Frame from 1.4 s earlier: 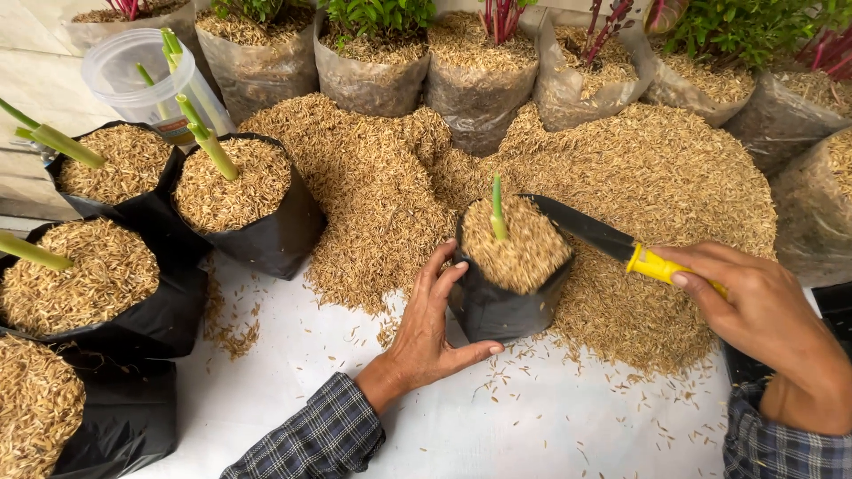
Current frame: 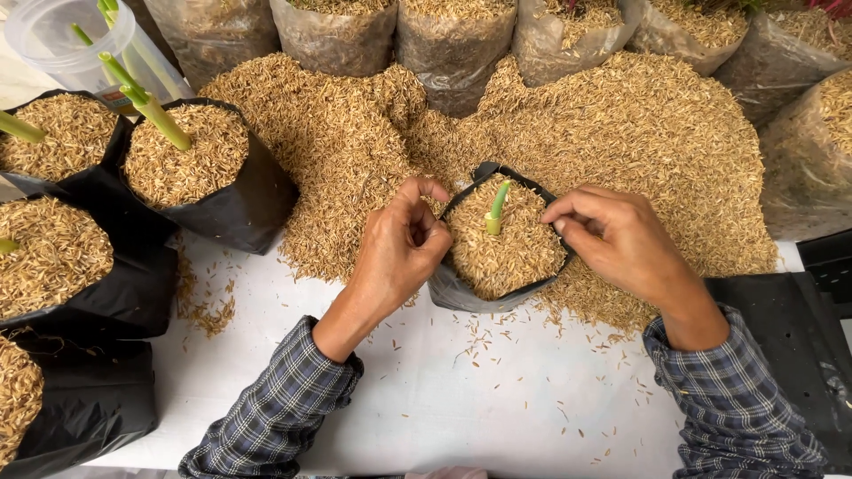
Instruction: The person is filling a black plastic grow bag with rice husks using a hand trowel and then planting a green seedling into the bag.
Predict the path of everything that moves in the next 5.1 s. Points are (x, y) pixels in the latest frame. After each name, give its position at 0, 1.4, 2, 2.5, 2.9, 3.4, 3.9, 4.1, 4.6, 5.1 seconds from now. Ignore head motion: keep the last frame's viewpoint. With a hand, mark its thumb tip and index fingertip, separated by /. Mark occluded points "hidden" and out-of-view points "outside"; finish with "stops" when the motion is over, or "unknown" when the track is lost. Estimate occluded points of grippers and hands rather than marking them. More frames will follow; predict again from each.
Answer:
hand trowel with black blade and yellow handle: hidden (617, 270) (594, 268) (611, 291) (604, 325) (569, 324) (612, 307) (618, 303) (581, 254) (620, 283)
left hand: (436, 229)/(447, 203) (387, 353)/(385, 329) (388, 356)/(386, 332) (388, 357)/(387, 336) stops
right hand: (560, 231)/(547, 222) (669, 323)/(640, 289) (650, 338)/(610, 286) (664, 354)/(630, 313) (672, 383)/(626, 352) (638, 380)/(588, 348) (684, 373)/(637, 333) (691, 371)/(638, 326) (648, 328)/(600, 277) (684, 355)/(633, 307)

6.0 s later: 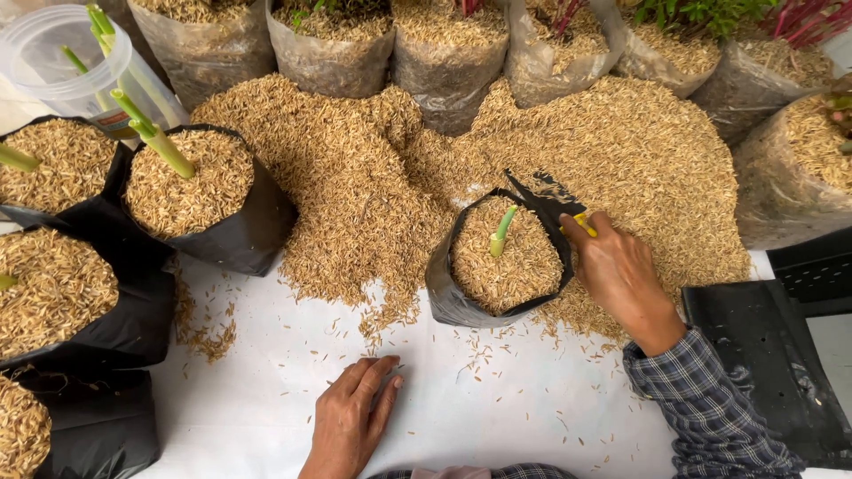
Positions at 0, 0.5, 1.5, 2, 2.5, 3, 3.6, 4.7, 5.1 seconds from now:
hand trowel with black blade and yellow handle: (563, 212) (630, 253) (605, 253) (644, 255) (608, 284) (654, 283) (576, 285) stops
black grow bag with rice husks and green seedling: (498, 261) (498, 261) (498, 261) (498, 261) (498, 261) (498, 261) (498, 261) (298, 331) (246, 322)
left hand: (397, 382)/(395, 360) (397, 381)/(396, 360) (394, 379)/(394, 360) (394, 381)/(393, 361) (396, 381)/(396, 361) (398, 382)/(396, 361) (463, 347)/(406, 239) (301, 431)/(192, 377) (241, 398)/(151, 345)
right hand: (596, 248)/(569, 213) (697, 308)/(646, 274) (645, 294)/(614, 256) (723, 321)/(658, 282) (683, 349)/(627, 309) (682, 346)/(659, 301) (564, 319)/(574, 214) (362, 376)/(342, 252) (283, 390)/(277, 266)

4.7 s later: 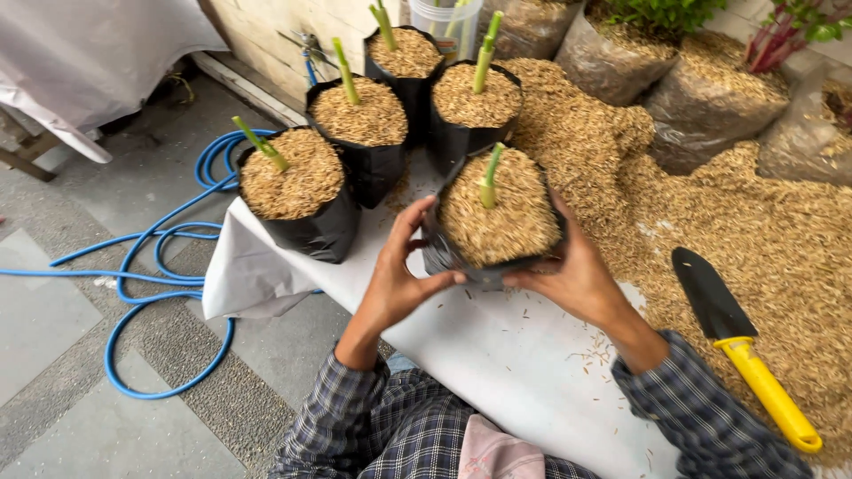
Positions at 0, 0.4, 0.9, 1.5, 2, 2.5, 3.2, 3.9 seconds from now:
hand trowel with black blade and yellow handle: (732, 343) (732, 343) (732, 343) (720, 320) (723, 333) (724, 335) (563, 256) (571, 325)
black grow bag with rice husks and green seedling: (494, 221) (453, 204) (438, 194) stops
left hand: (468, 278)/(435, 197) (426, 245)/(404, 176) (422, 246)/(363, 199) (407, 264)/(366, 233) (475, 296)/(471, 281) (542, 323)/(550, 303) (535, 314)/(542, 299) (535, 310)/(541, 294)
right hand: (518, 279)/(561, 182) (458, 255)/(502, 174) (452, 255)/(502, 171) (696, 328)/(707, 303) (723, 361)/(728, 326) (733, 382)/(742, 346) (573, 289)/(582, 247) (600, 364)/(593, 318)

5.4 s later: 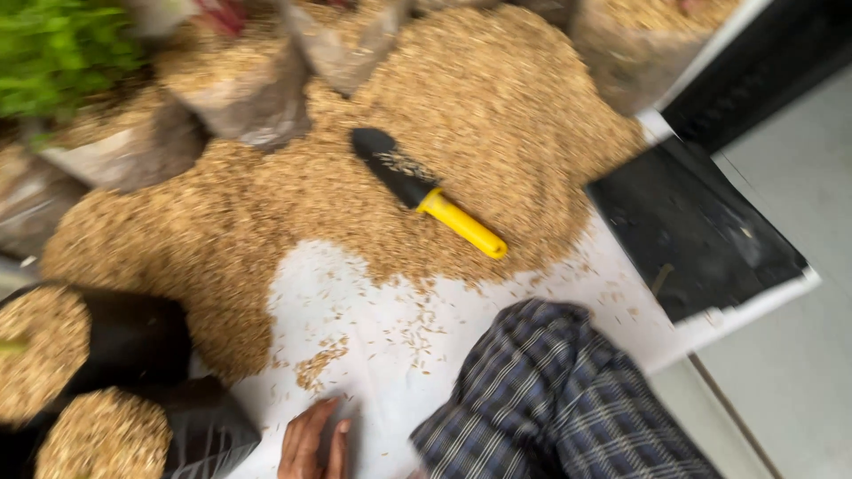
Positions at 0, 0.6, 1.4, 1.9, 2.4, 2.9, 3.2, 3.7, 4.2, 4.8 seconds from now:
empty black plastic grow bag: (695, 226) (678, 213) (674, 217) (303, 221) (345, 271) (364, 276) (364, 279) (383, 295) (396, 305) (387, 235)
left hand: (343, 422)/(335, 403) (352, 418)/(340, 399) (358, 414)/(347, 398) (233, 307)/(134, 270) (251, 326)/(233, 261) (285, 344)/(309, 282) (328, 351)/(294, 314) (313, 341)/(300, 326) (309, 345)/(299, 341) (335, 340)/(333, 335)
right hand: (438, 411)/(416, 409) (682, 279)/(732, 215) (716, 231)/(713, 223) (361, 253)/(363, 236) (347, 256)/(327, 249) (372, 285)/(342, 263) (384, 285)/(373, 280) (390, 340)/(368, 316) (375, 325)/(351, 302) (428, 265)/(429, 273)

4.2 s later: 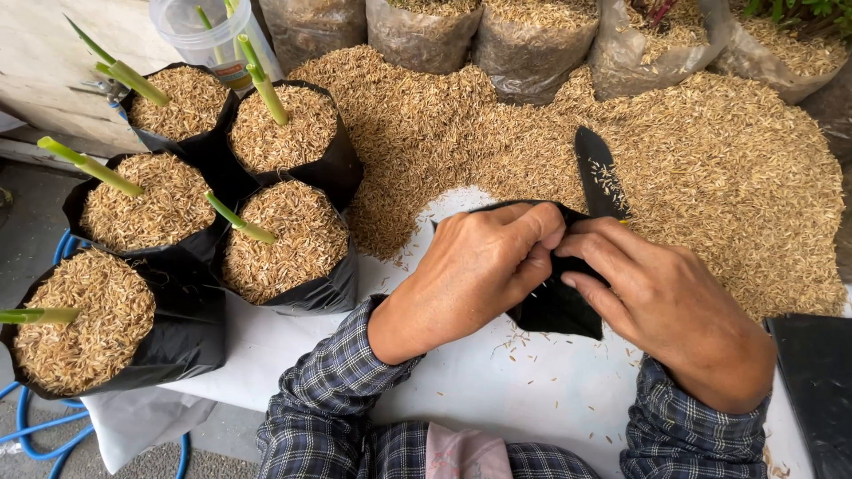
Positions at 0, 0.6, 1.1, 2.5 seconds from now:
empty black plastic grow bag: (549, 282) (558, 225) (566, 236) (517, 276)
left hand: (533, 256)/(543, 246) (560, 266)/(568, 261) (530, 252)/(539, 242) (478, 233)/(483, 243)
right hand: (570, 281)/(563, 250) (582, 271)/(577, 279) (549, 266)/(544, 275) (488, 267)/(492, 276)

